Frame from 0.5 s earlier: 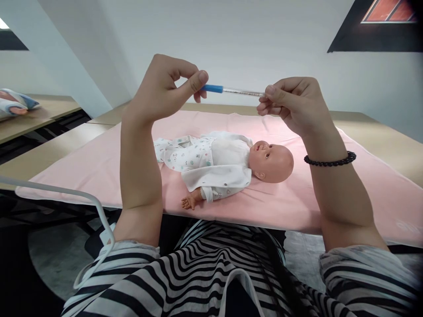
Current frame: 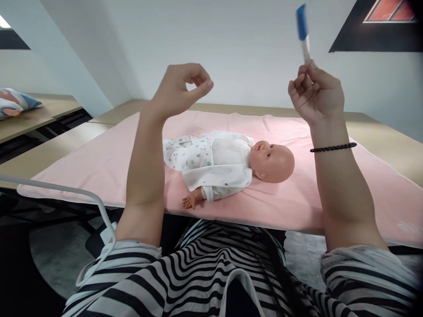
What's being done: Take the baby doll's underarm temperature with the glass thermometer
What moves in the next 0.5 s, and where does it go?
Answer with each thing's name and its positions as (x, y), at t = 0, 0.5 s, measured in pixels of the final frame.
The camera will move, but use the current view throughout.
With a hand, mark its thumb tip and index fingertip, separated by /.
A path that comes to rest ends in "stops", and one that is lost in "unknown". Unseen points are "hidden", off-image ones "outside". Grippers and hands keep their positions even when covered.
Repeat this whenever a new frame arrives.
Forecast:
glass thermometer with blue cap: (305, 40) (267, 132)
left hand: (212, 85)/(211, 91) (208, 131)/(203, 136)
right hand: (308, 67)/(310, 65) (275, 132)/(279, 130)

